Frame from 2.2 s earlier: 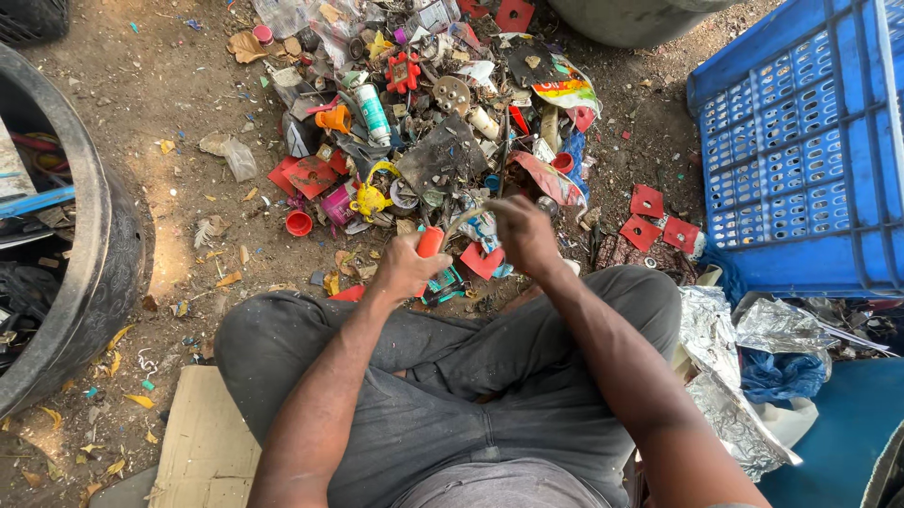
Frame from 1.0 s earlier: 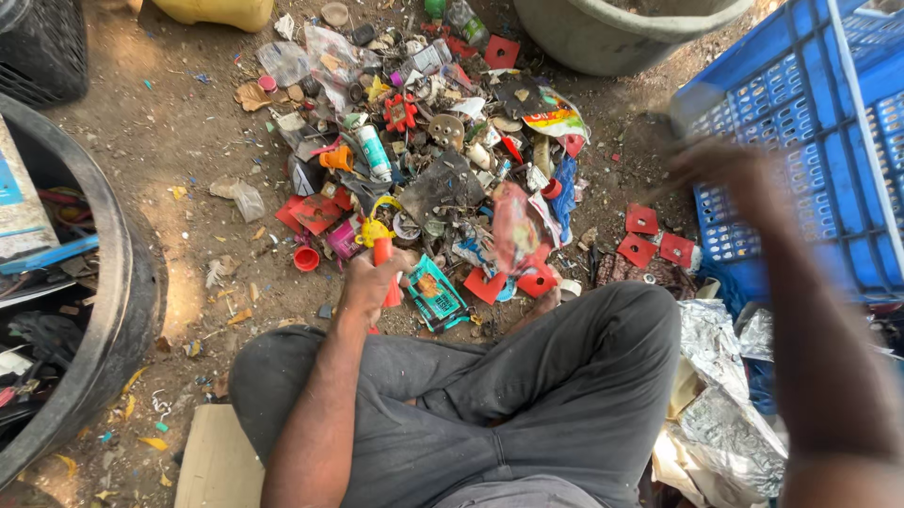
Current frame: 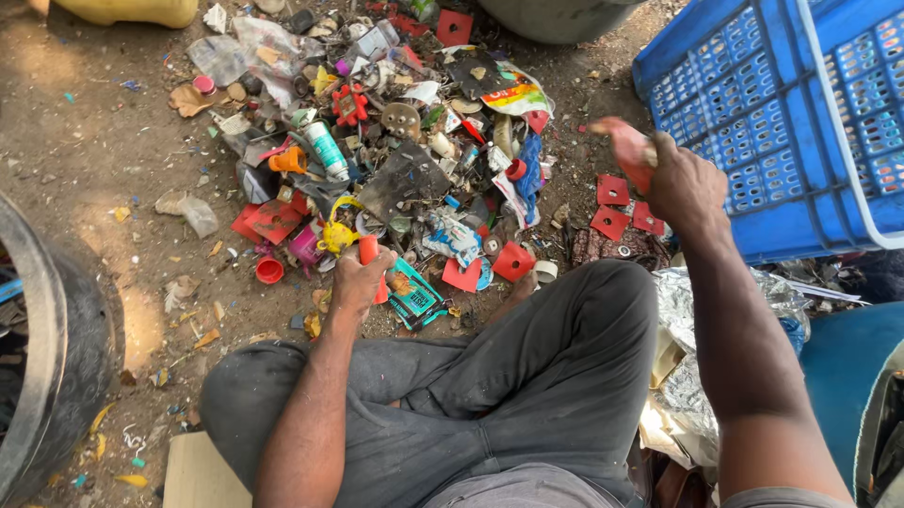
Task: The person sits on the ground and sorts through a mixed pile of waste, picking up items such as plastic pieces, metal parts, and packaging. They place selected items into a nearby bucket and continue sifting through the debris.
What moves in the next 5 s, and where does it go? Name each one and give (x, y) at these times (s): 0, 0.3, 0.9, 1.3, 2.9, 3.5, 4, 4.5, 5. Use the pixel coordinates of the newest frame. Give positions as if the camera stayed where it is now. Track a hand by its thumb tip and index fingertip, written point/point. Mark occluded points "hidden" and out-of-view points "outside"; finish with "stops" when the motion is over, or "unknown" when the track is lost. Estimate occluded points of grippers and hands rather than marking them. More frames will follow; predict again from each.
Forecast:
orange plastic handle: (370, 257) (362, 251) (363, 245) (353, 251) outside hidden hidden hidden hidden
blue plastic bag: (530, 167) (524, 146) (560, 129) (695, 270) (723, 329) stops
white and blue plastic pouch: (453, 236) (453, 236) (453, 236) (453, 236) (453, 236) (393, 246) (407, 235) (409, 263) (407, 265)
white and pink wrapper: (514, 198) (514, 198) (514, 198) (514, 198) (514, 198) (489, 191) hidden hidden hidden
left hand: (390, 254)/(388, 255) (382, 255)/(380, 255) (386, 249)/(382, 249) (376, 253)/(374, 251) outside (385, 258)/(381, 254) (391, 246)/(387, 233) (395, 263)/(393, 258) (402, 261)/(400, 254)
right hand: (646, 178)/(650, 142) (518, 189)/(527, 175) (613, 117)/(610, 108) (644, 191)/(641, 187) (449, 233)/(456, 228) (489, 209)/(503, 195) (461, 208)/(464, 186) (431, 259)/(414, 248) (425, 267)/(411, 253)

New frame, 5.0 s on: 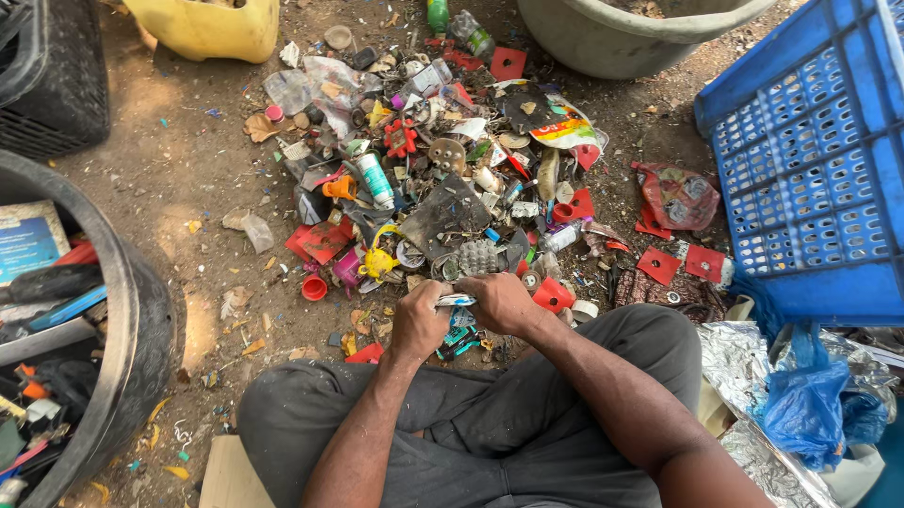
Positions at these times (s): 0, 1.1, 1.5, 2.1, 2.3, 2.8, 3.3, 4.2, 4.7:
white and blue plastic pouch: (455, 301) (460, 279) (441, 273) (361, 251) (383, 256) (383, 258) (408, 260) (433, 284) (424, 273)
grey-green plastic basin: (638, 25) (644, 3) (636, 53) stops
dark dusty rectangular sheet: (445, 214) (445, 214) (445, 214) (482, 203) (488, 227) (525, 206) (723, 277) stops
curved black and grey plastic panel: hidden hidden hidden hidden hidden hidden hidden (537, 201) (616, 214)
left hand: (450, 296)/(448, 289) (446, 290)/(437, 282) (425, 283)/(416, 272) (350, 269)/(340, 265) (370, 271)/(358, 267) (371, 269)/(361, 269) (392, 268)/(387, 259) (419, 285)/(415, 279) (411, 276)/(409, 267)
right hand: (473, 304)/(460, 288) (605, 101)/(601, 93) (565, 100)/(576, 50) (504, 233)/(503, 238) (511, 257)/(510, 257) (554, 210)/(561, 205) (636, 237)/(647, 216) (577, 210)/(575, 209) (655, 240)/(658, 229)

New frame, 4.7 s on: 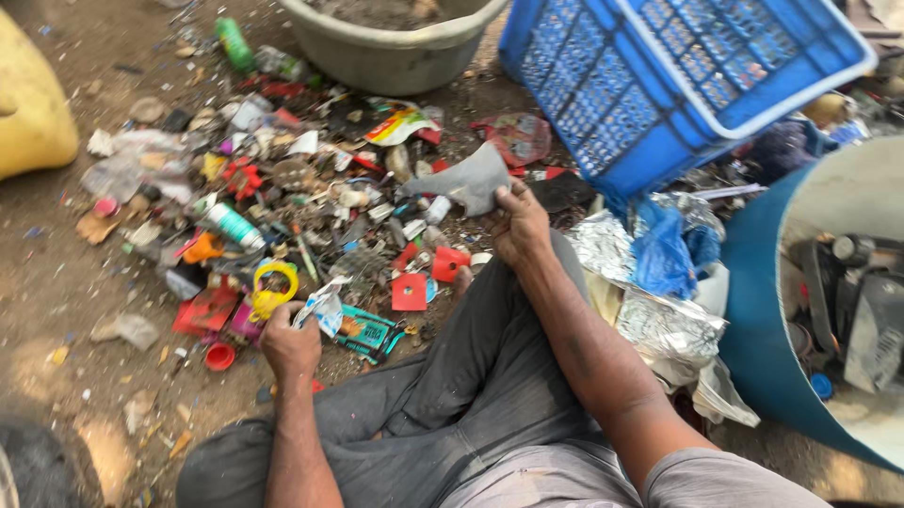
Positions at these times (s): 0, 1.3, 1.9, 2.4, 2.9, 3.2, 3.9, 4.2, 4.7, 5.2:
white and blue plastic pouch: (323, 305) (319, 315) (316, 300) (312, 284) (261, 322) (295, 303) (321, 288) (323, 325) (311, 348) (318, 361)
curved black and grey plastic panel: (463, 181) (645, 198) (852, 104) hidden hidden hidden hidden hidden hidden hidden
left hand: (311, 313)/(304, 305) (336, 314)/(329, 300) unknown
right hand: (502, 189)/(502, 180) (654, 234)/(659, 222) (753, 277)/(755, 279) (489, 193)/(490, 188) (406, 282)/(404, 271) (414, 259)/(416, 244) (412, 395)/(410, 376) (421, 402)/(415, 392) (406, 289)/(392, 280) (405, 279)/(397, 278)

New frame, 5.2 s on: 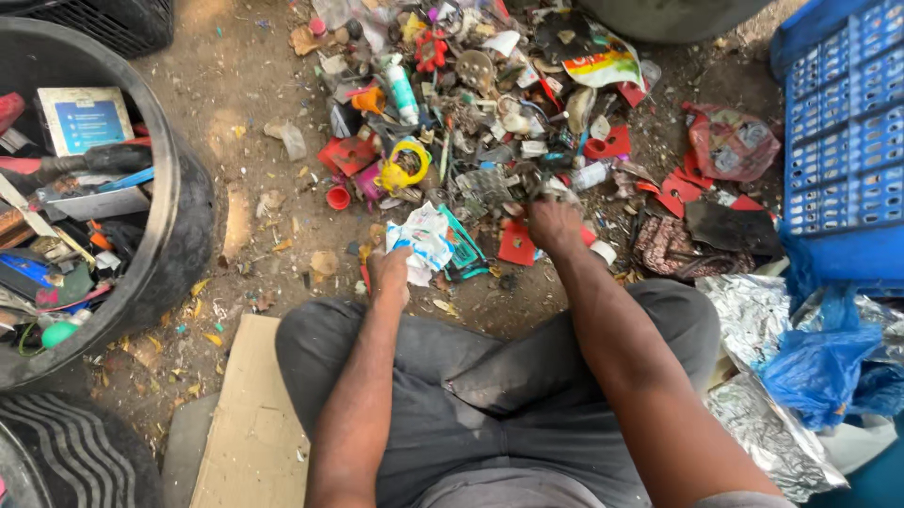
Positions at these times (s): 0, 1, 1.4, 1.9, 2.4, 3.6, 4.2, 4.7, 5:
white and blue plastic pouch: (421, 241) (378, 195) (393, 196) (334, 185) (369, 188) (356, 212) (409, 194) (496, 247) hidden
teal snack packet: (462, 247) (616, 172) (702, 212) stops
small white tape ring: (603, 253) (603, 253) (603, 253) (603, 253) (603, 253) (603, 253) (603, 253) (493, 253) hidden
small white and red plastic bits: hidden hidden (496, 235) (454, 260) (513, 240) (147, 180) hidden hidden hidden
left hand: (411, 244)/(410, 228) (367, 207)/(362, 191) (383, 212)/(382, 195) (329, 200)/(322, 185) (361, 203)/(354, 184) (347, 208)/(344, 196) (399, 206)/(399, 188) (482, 242)/(486, 227) (445, 206)/(444, 197)
right hand: (535, 215)/(528, 208) (605, 215)/(625, 221) (492, 249)/(502, 224) (437, 281)/(445, 256) (503, 257)/(501, 235) (202, 175)/(227, 152) (638, 253)/(650, 241) (513, 258)/(503, 232) (714, 7)/outside

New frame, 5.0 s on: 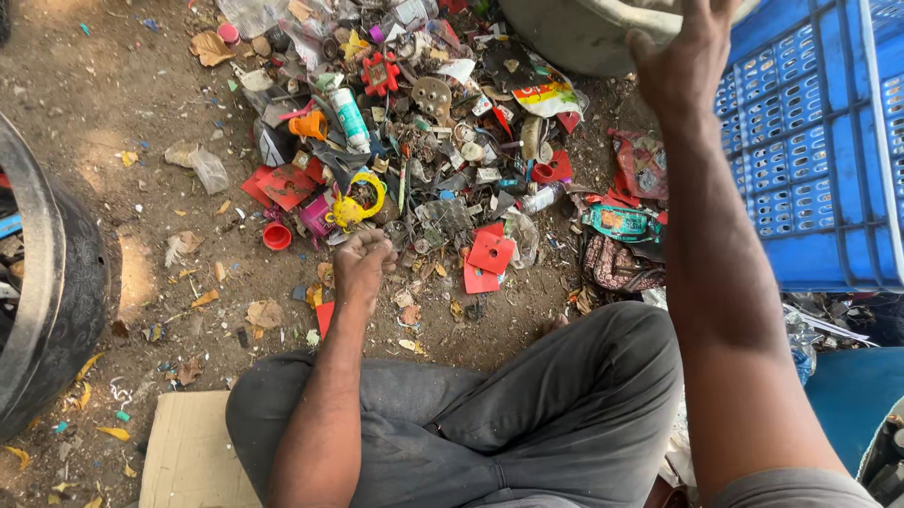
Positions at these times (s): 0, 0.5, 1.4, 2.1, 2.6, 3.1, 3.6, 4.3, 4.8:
red square plate with hole: (480, 275) (480, 275) (471, 270) (573, 291) stops
blue and white tape spool: hidden hidden hidden (483, 272) (465, 283) (441, 306) (418, 283) (400, 263) (400, 266)
left hand: (390, 245)/(385, 235) (405, 250)/(401, 241) (430, 268)/(421, 262) (430, 269)/(423, 266) (423, 264)/(422, 273) (404, 241)/(407, 250) (418, 248)/(423, 262) (397, 242)/(399, 244) (389, 233)/(402, 241)
right hand: (629, 54)/(650, 19) (515, 246)/(516, 235) (471, 280)/(477, 270) (490, 265)/(493, 268) (476, 279)/(491, 253) (442, 311)/(452, 288) (456, 261)/(466, 255) (459, 277)/(466, 272) (463, 255)/(459, 251)

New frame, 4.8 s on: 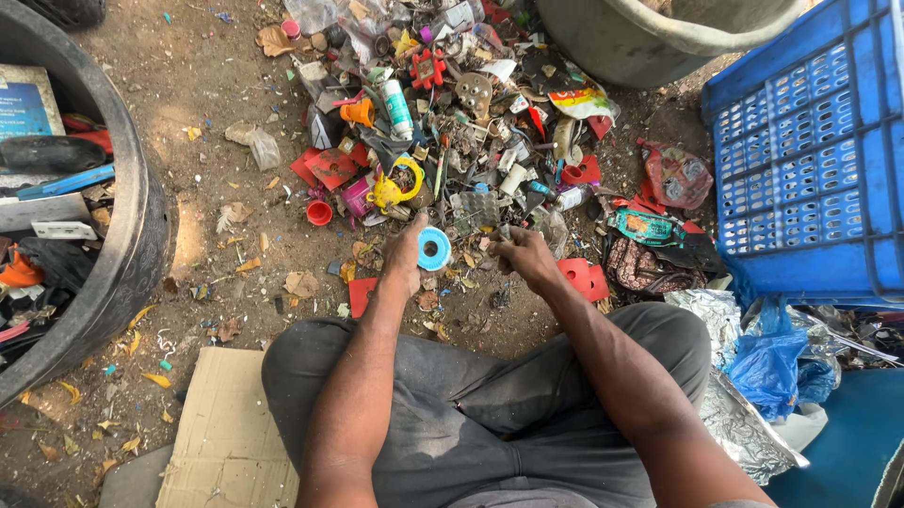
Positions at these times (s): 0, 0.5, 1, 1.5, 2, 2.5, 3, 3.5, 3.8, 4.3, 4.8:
blue and white tape spool: (431, 248) (444, 255) (449, 258) (494, 268) (416, 234) (426, 228) (370, 224) (385, 220) (393, 223) (398, 228) (405, 237)
round black plastic piece: hidden hidden hidden hidden (516, 218) (546, 191) (479, 184) hidden hidden hidden hidden
grey studded plastic plate: (475, 210) (475, 210) (475, 210) (475, 210) (475, 210) (475, 210) (491, 236) (505, 259) (513, 272) (552, 282) (594, 293)
thin curved pale strip: hidden hidden hidden hidden hidden hidden hidden (480, 219) (503, 253) (498, 269) (477, 296)
left hand: (424, 215)/(435, 225) (437, 226)/(451, 235) (437, 226)/(453, 235) (487, 269)/(497, 261) (415, 237)/(412, 218) (423, 231)/(420, 210) (369, 220)/(358, 200) (382, 224)/(374, 202) (392, 224)/(385, 204) (398, 228)/(394, 208) (402, 234)/(398, 214)
right hand: (491, 244)/(487, 241) (480, 246)/(479, 238) (483, 242)/(475, 234) (484, 247)/(471, 247) (506, 230)/(523, 214) (569, 197)/(542, 202) (491, 197)/(488, 186) (504, 253)/(514, 257) (533, 267)/(537, 267) (542, 262)/(537, 268) (495, 271)/(484, 253)

